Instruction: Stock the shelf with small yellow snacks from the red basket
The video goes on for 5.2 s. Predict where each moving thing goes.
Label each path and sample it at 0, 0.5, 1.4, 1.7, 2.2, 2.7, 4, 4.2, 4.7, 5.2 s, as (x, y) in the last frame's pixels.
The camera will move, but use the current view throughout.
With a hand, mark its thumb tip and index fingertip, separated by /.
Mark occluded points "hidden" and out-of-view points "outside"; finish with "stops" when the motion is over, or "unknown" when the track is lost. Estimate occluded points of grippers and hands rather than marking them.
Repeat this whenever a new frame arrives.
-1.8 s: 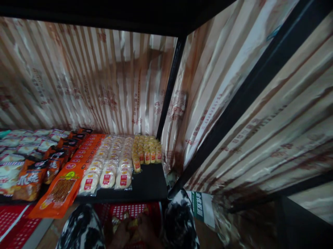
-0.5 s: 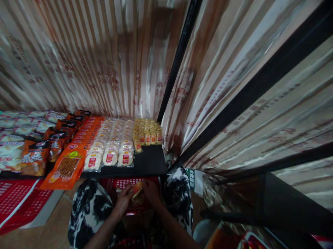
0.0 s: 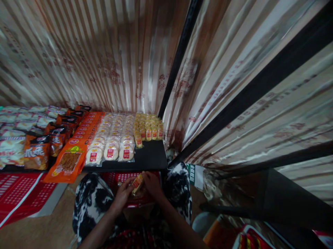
small yellow snack packet: (137, 183) (139, 176) (142, 161) (145, 157) (147, 152) (147, 145) (144, 141) stops
left hand: (136, 184)/(137, 179) (140, 180)/(139, 175) (140, 167)/(140, 161) (142, 163)/(143, 157) (144, 157)/(145, 151) (146, 151)/(145, 145) (144, 147)/(144, 143) stops
right hand: (144, 172)/(143, 180) (144, 166)/(144, 175) (145, 166)/(142, 161) (148, 161)/(148, 155) (150, 156)/(151, 149) (149, 152)/(150, 143) (148, 148)/(147, 139) (147, 149)/(146, 140) stops

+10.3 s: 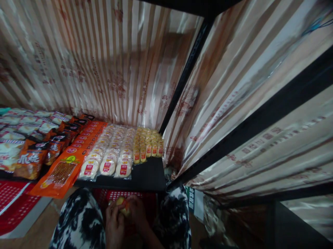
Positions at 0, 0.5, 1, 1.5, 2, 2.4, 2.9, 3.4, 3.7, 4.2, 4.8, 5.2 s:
small yellow snack packet: (123, 206) (126, 192) (132, 186) (135, 186) (136, 180) (139, 177) (147, 173) (152, 166) (152, 162) (151, 158) (150, 157) (149, 156)
left hand: (119, 213)/(123, 208) (123, 199)/(126, 194) (127, 190)/(124, 178) (131, 190)/(130, 181) (135, 185)/(129, 183) (138, 184)/(132, 182) (139, 182)/(142, 178) (147, 174)/(149, 168) (149, 170)/(150, 164) (149, 165)/(150, 160) (149, 164)/(149, 158) (147, 164)/(147, 160)
right hand: (130, 202)/(127, 203) (133, 197)/(130, 193) (138, 190)/(135, 185) (142, 183)/(137, 177) (143, 179)/(147, 170) (141, 182)/(140, 178) (149, 178)/(149, 171) (152, 172)/(155, 165) (151, 170)/(154, 163) (150, 167)/(153, 158) (151, 166)/(152, 156) (150, 166)/(150, 158)

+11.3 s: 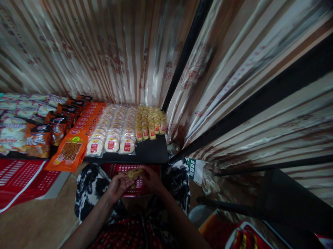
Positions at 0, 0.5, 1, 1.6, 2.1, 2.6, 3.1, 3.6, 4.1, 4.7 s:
small yellow snack packet: (135, 174) (138, 170) (140, 169) (146, 170) (151, 149) (160, 140) (163, 136) (163, 132) (159, 132) (158, 131)
left hand: (128, 177)/(129, 174) (132, 174)/(131, 173) (132, 171)/(133, 171) (145, 174)/(144, 171) (150, 154)/(149, 151) (155, 144)/(156, 141) (161, 140)/(161, 137) (162, 137)/(162, 134) (159, 140)/(161, 135) (158, 141)/(162, 135)
right hand: (142, 178)/(139, 169) (144, 173)/(142, 168) (148, 169)/(144, 170) (145, 162)/(145, 154) (154, 155)/(156, 146) (159, 151)/(159, 144) (159, 147)/(163, 140) (160, 145)/(163, 137) (158, 144)/(156, 137) (158, 144)/(156, 137)

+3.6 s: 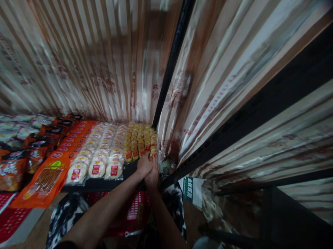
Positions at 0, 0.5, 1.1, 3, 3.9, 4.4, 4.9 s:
left hand: (151, 157)/(151, 153) (147, 161)/(151, 154) (146, 161)/(151, 154) (116, 209)/(117, 209) (122, 211)/(121, 209) (122, 206)/(123, 207) (118, 210)/(124, 205)
right hand: (149, 165)/(153, 156) (147, 164)/(146, 155) (147, 164)/(146, 156) unknown

